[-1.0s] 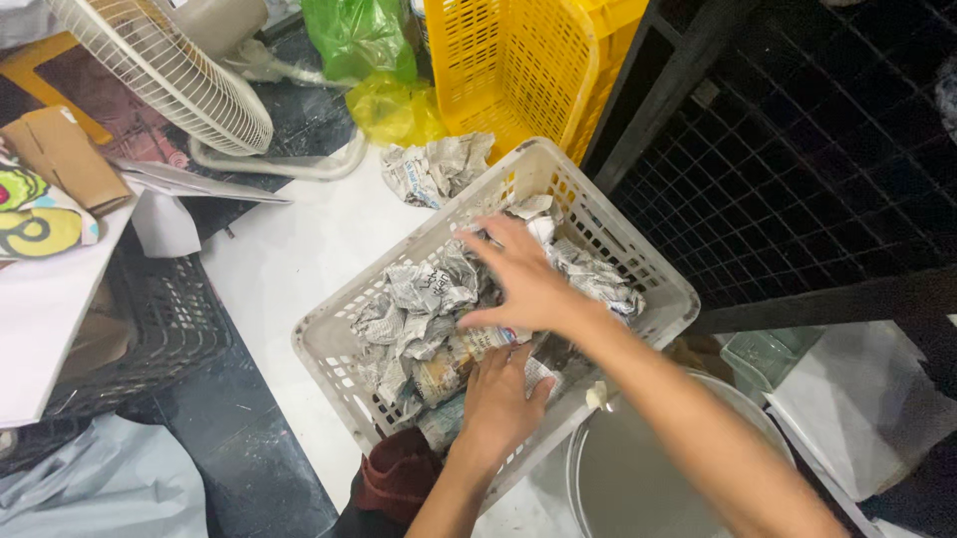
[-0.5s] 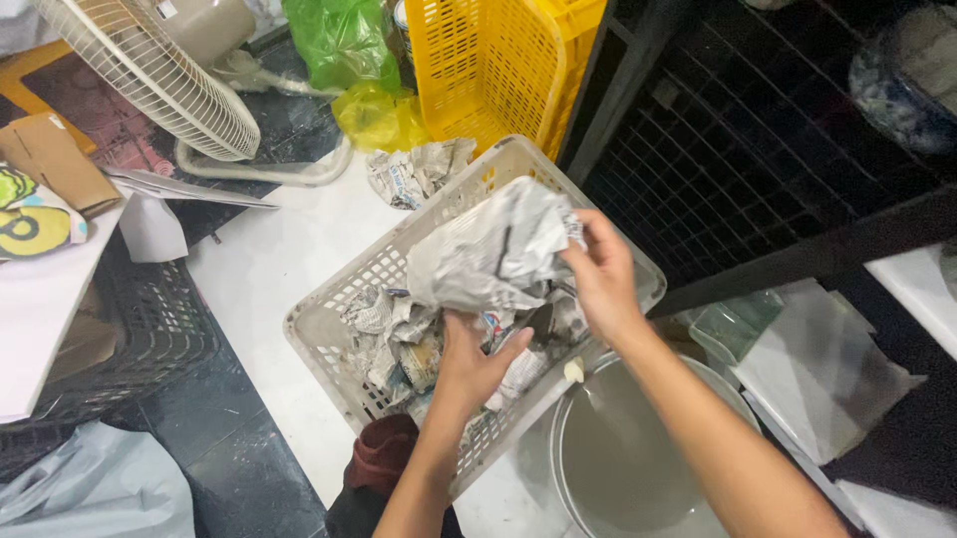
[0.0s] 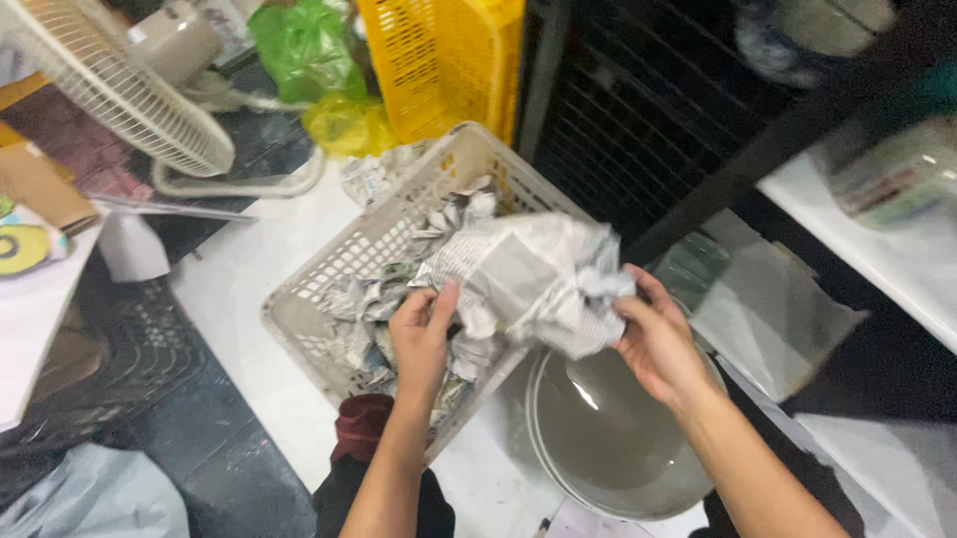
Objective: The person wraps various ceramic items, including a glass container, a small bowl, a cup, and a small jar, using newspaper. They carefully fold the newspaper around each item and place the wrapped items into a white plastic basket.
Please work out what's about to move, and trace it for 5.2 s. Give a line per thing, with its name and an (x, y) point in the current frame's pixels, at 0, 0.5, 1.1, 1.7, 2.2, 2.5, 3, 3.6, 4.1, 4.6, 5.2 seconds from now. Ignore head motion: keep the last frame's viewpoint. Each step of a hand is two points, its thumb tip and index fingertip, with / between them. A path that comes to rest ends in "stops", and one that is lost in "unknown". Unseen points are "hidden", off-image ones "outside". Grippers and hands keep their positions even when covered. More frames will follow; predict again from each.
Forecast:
crumpled newspaper sheet with colour photos: (526, 278) (544, 332) (671, 394) outside outside outside outside outside outside outside outside
left hand: (452, 290)/(452, 310) (438, 292)/(459, 283) (612, 433)/(560, 317) outside/(791, 465) outside/(809, 521) outside/(752, 445) outside/(749, 456) outside outside outside outside
right hand: (619, 300)/(621, 265) (672, 324)/(666, 310) (834, 412)/(794, 376) outside outside outside outside outside outside outside outside

